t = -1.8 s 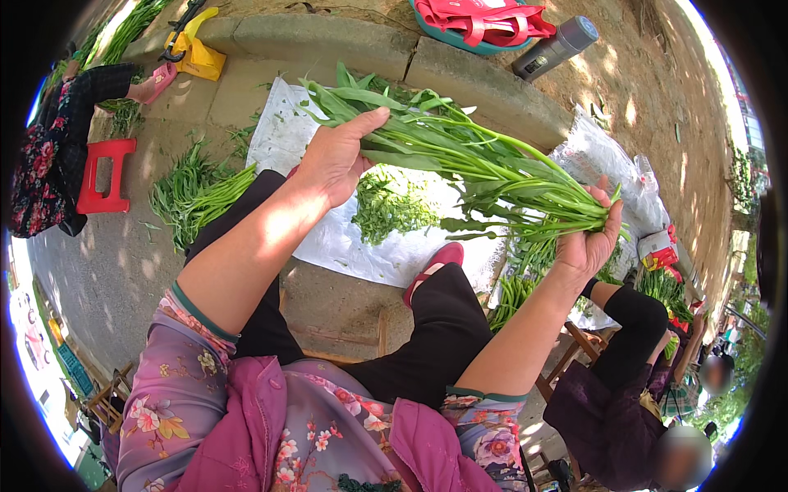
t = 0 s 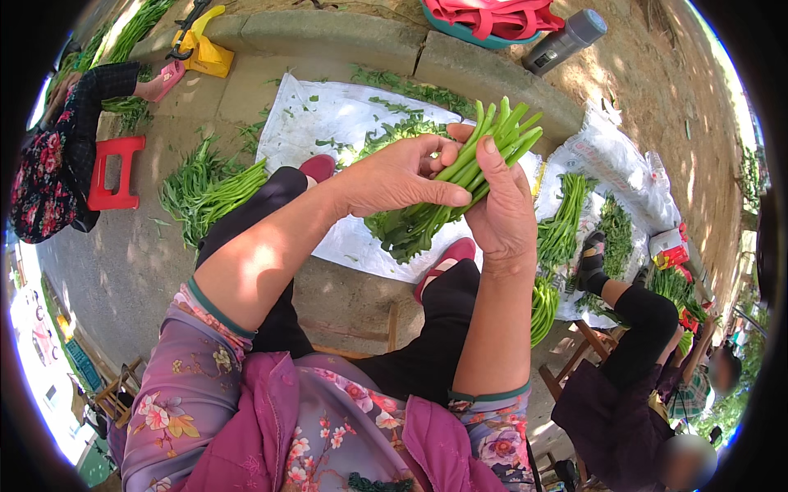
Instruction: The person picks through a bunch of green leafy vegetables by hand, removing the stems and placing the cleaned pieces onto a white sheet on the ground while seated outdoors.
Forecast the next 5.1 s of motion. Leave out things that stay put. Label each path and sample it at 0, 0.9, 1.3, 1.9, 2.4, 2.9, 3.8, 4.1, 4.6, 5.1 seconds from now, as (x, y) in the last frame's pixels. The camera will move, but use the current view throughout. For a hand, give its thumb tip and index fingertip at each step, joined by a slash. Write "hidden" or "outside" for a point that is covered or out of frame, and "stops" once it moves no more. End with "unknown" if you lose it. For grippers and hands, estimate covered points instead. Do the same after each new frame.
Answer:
bunch of water spinach: (453, 182) (433, 166) (426, 156) (429, 156) (421, 162) (385, 130) (434, 164) (439, 170) (437, 174) (399, 169)
left hand: (466, 198)/(445, 173) (473, 168)/(479, 168) (459, 150)/(468, 152) (463, 172)/(467, 161) (448, 138)/(459, 154) (408, 99)/(408, 107) (459, 146)/(471, 155) (469, 166)/(476, 180) (474, 190)/(473, 182) (374, 80)/(400, 92)
right hand: (490, 141)/(458, 127) (467, 144)/(482, 125) (473, 141)/(466, 146) (464, 144)/(467, 148) (502, 140)/(494, 139) (557, 157)/(541, 148) (479, 153)/(463, 147) (478, 152)/(469, 141) (482, 145)/(475, 152) (486, 137)/(441, 153)

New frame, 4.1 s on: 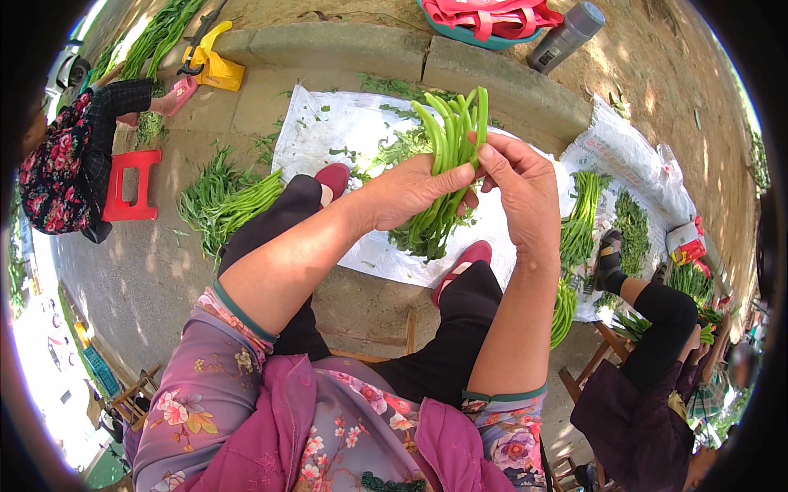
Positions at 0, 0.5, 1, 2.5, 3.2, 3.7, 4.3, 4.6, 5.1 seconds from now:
bunch of water spinach: (446, 170) (444, 174) (403, 169) (392, 139) (451, 155) (520, 182) (543, 228) (548, 233) (550, 226)
left hand: (474, 164)/(484, 179) (481, 188)/(481, 181) (374, 85)/(399, 94) (390, 76)/(394, 100) (474, 199)/(478, 166) (465, 235)/(481, 165) (483, 265)/(490, 250) (473, 222)/(479, 214) (469, 246)/(494, 239)
right hand: (482, 149)/(474, 140) (487, 143)/(481, 150) (488, 133)/(447, 153) (477, 162)/(488, 141) (433, 155)/(438, 145) (587, 158)/(584, 166) (654, 231)/(647, 222) (656, 238)/(649, 226) (654, 221)/(648, 211)

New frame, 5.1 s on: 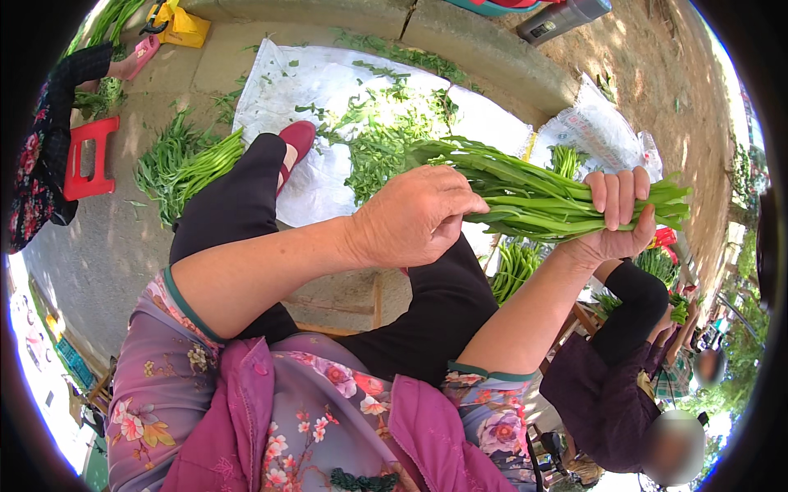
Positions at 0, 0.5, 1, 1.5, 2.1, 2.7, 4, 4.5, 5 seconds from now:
bunch of water spinach: (542, 200) (530, 186) (448, 123) (421, 143) (446, 157) (216, 95) (184, 184) (201, 177) (203, 175)
left hand: (454, 215)/(484, 210) (456, 215)/(469, 201) (474, 164)/(471, 93) (512, 156)/(512, 116) (511, 144)/(507, 119) (240, 43)/(229, 35) (188, 195)/(194, 187) (219, 183)/(221, 176) (222, 187)/(221, 175)
right hand: (652, 211)/(645, 200) (628, 167)/(625, 164) (500, 86)/(502, 94) (540, 98)/(530, 106) (569, 141)/(544, 123) (420, 183)/(419, 173) (399, 174)/(408, 166) (396, 178)/(406, 170) (379, 182)/(382, 169)

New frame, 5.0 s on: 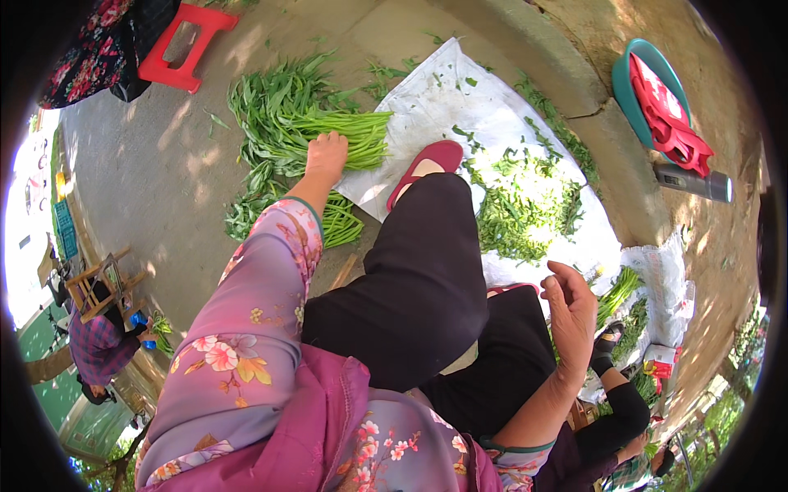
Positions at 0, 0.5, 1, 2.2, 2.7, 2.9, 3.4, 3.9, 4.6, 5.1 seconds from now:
bunch of water spinach: (323, 138) (314, 176) stops
left hand: (333, 159)/(338, 146) (464, 221)/(462, 219) (576, 252)/(571, 240) unknown
right hand: (551, 281)/(552, 267) (487, 288)/(487, 266) (533, 373)/(500, 331) outside outside outside outside/(432, 491) outside outside/(421, 475) (522, 420)/(521, 408)

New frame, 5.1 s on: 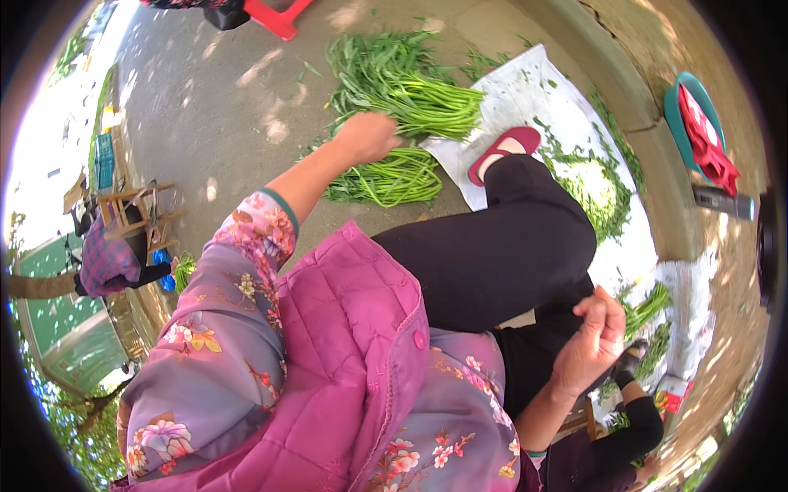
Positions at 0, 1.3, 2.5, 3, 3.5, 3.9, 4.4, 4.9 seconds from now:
bunch of water spinach: (376, 176) (376, 176) (376, 176) (376, 158) (377, 159) (378, 160) (381, 161) (372, 156)
left hand: (398, 147)/(383, 143) (379, 220)/(381, 209) (378, 175)/(388, 148) (374, 183)/(378, 169) (375, 189)/(384, 176) (381, 189)/(392, 173) (385, 191)/(391, 181) (363, 184)/(367, 165)
right hand: (596, 301)/(595, 288) (659, 333)/(660, 325) (653, 332)/(652, 324) stops

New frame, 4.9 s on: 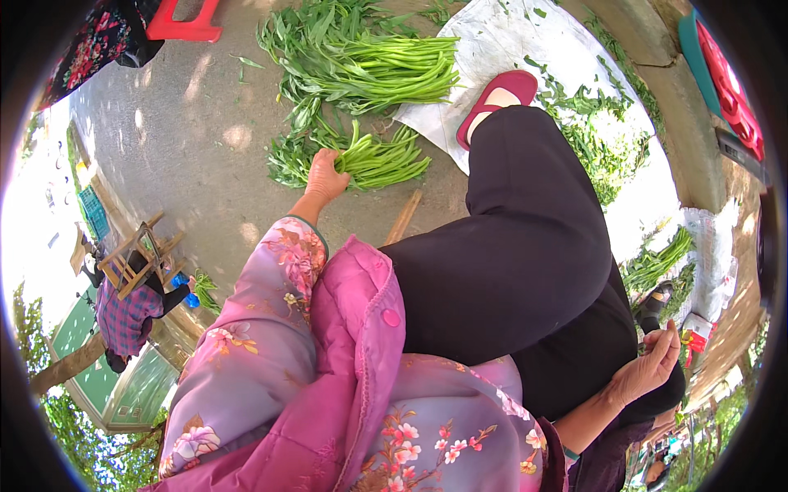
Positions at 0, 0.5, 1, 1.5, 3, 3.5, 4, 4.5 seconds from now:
bunch of water spinach: (339, 157) (326, 153) (330, 156) (335, 156) (323, 159) (299, 153) (249, 173) (287, 186)
left hand: (344, 174)/(342, 152) (336, 163)/(337, 140) (343, 166)/(344, 152) (360, 168)/(347, 147) (335, 170)/(330, 159) (314, 166)/(301, 152) (241, 171)/(253, 155) (285, 241)/(311, 177)
right hand: (670, 333)/(671, 320) (672, 329)/(673, 316) (672, 330)/(673, 316) (672, 327)/(673, 313) (673, 321)/(672, 309) (675, 309)/(674, 295) (674, 310)/(674, 296) (453, 289)/(469, 241)

